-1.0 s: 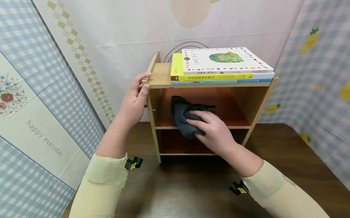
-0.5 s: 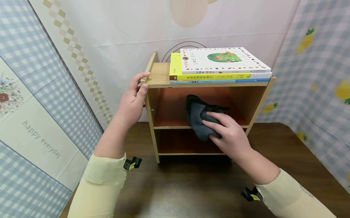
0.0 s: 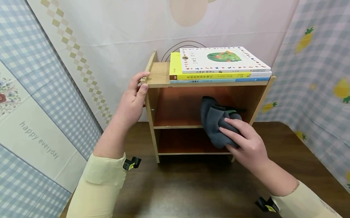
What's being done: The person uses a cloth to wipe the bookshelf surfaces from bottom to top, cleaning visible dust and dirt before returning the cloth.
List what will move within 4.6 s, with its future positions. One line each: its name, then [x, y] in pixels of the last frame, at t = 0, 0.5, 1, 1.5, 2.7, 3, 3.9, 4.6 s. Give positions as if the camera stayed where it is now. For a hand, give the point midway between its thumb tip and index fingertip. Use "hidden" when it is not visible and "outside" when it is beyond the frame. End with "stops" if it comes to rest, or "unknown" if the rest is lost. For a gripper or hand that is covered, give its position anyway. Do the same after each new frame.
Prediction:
dark gray cleaning cloth: [219, 122] [241, 119] [271, 109] [293, 95] [270, 81] [270, 83] [262, 105] [255, 116]
right hand: [223, 133] [244, 134] [275, 124] [294, 110] [264, 93] [263, 95] [253, 115] [248, 126]

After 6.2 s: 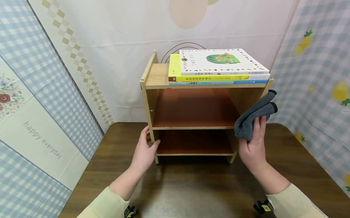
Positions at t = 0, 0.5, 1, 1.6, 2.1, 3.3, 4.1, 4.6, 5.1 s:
dark gray cleaning cloth: [255, 116] [260, 108] [267, 92] [270, 90] [268, 91] [240, 90] [220, 85] [202, 84] [186, 86]
right hand: [248, 124] [256, 114] [259, 100] [251, 96] [244, 97] [214, 103] [196, 102] [181, 101] [166, 104]

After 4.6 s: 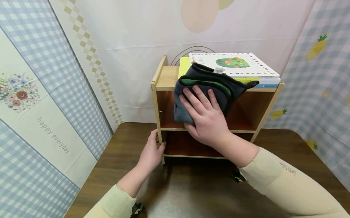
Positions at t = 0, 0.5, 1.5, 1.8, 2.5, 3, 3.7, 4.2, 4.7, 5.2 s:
dark gray cleaning cloth: [208, 93] [191, 94] [175, 97] [174, 103] [176, 115] [178, 121] [181, 122] [179, 119] stops
right hand: [184, 109] [169, 111] [155, 113] [156, 118] [161, 131] [165, 137] [172, 130] [177, 124] stops

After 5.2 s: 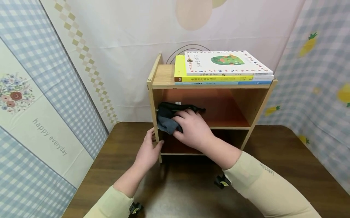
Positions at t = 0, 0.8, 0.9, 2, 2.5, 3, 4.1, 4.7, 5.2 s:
dark gray cleaning cloth: [175, 117] [178, 118] [180, 118] [186, 118] [168, 122] [158, 99] [165, 71] [166, 74] [165, 75]
left hand: [162, 133] [160, 124] [159, 122] [161, 116] stops
right hand: [174, 125] [180, 125] [182, 125] [187, 126] [172, 133] [162, 112] [161, 80] [164, 88] [166, 90]

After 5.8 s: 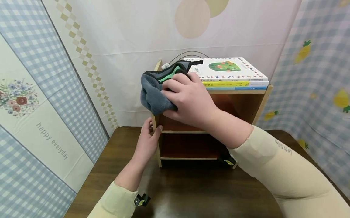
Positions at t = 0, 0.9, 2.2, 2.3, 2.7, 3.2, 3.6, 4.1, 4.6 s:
dark gray cleaning cloth: [165, 87] [188, 120] [223, 156] [226, 159] [231, 171] [233, 180] [231, 179] [227, 184] [230, 187]
right hand: [163, 101] [187, 134] [225, 167] [228, 170] [232, 181] [235, 191] [234, 190] [231, 192] [221, 195]

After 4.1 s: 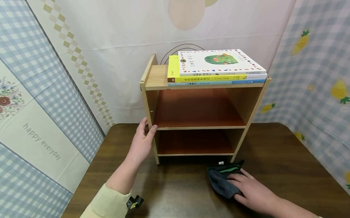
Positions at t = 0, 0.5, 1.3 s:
right hand: [229, 187] [219, 190] [216, 188]

